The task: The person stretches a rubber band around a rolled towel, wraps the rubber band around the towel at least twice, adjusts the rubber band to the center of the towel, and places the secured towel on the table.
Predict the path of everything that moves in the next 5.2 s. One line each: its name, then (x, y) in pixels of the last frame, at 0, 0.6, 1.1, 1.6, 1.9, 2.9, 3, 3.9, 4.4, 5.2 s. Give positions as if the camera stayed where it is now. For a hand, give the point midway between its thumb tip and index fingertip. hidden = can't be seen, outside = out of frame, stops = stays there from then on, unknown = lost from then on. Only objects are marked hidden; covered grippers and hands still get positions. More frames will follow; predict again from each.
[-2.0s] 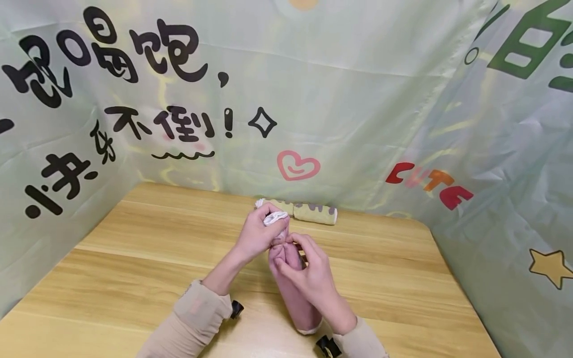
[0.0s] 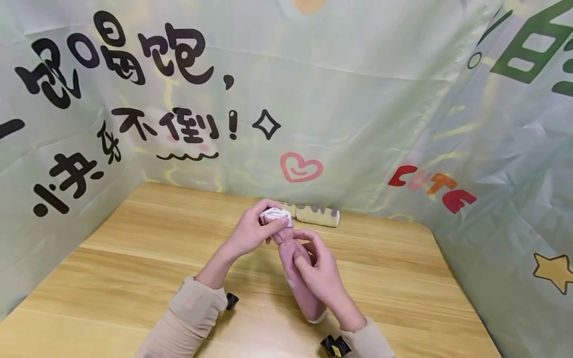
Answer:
pink rolled towel: (294, 264) (294, 271) (286, 278) (285, 269) (291, 261) (285, 259) (284, 259) (285, 270) (275, 260) (289, 259)
thin rubber band: (288, 239) (288, 244) (289, 251) (286, 251) (287, 243) (282, 244) (281, 245) (284, 255) (278, 257) (290, 244)
left hand: (290, 219) (292, 220) (291, 221) (284, 212) (284, 211) (284, 221) (284, 221) (293, 225) (277, 211) (287, 208)
right hand: (298, 246) (297, 249) (294, 260) (289, 257) (291, 252) (291, 248) (291, 249) (294, 259) (286, 264) (296, 248)

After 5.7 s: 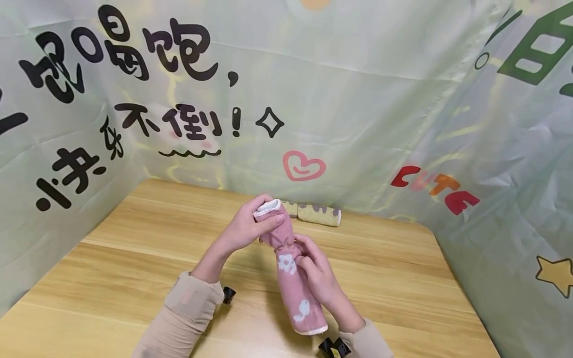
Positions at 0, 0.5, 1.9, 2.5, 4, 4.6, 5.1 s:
pink rolled towel: (288, 265) (287, 258) (280, 261) (285, 253) (285, 257) (281, 260) (280, 261)
left hand: (286, 215) (285, 213) (281, 207) (279, 203) (281, 207) (285, 209) (286, 209)
right hand: (299, 248) (298, 247) (293, 263) (288, 249) (297, 249) (294, 253) (293, 258)

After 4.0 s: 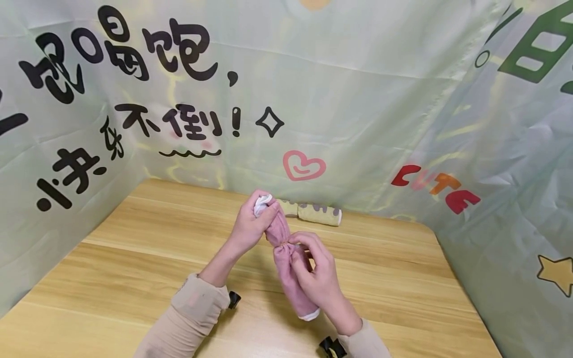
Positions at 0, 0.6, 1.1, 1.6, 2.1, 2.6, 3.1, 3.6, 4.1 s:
pink rolled towel: (285, 257) (282, 260) (280, 260) (280, 253) (277, 231) (296, 220) (307, 228) (304, 234) (301, 234)
thin rubber band: (283, 245) (283, 249) (282, 254) (278, 244) (276, 228) (290, 218) (302, 227) (298, 233) (297, 232)
left hand: (281, 206) (285, 208) (286, 209) (276, 200) (259, 190) (266, 198) (283, 219) (277, 229) (276, 227)
right hand: (297, 249) (294, 252) (294, 258) (290, 254) (294, 250) (339, 233) (349, 230) (342, 232) (338, 235)

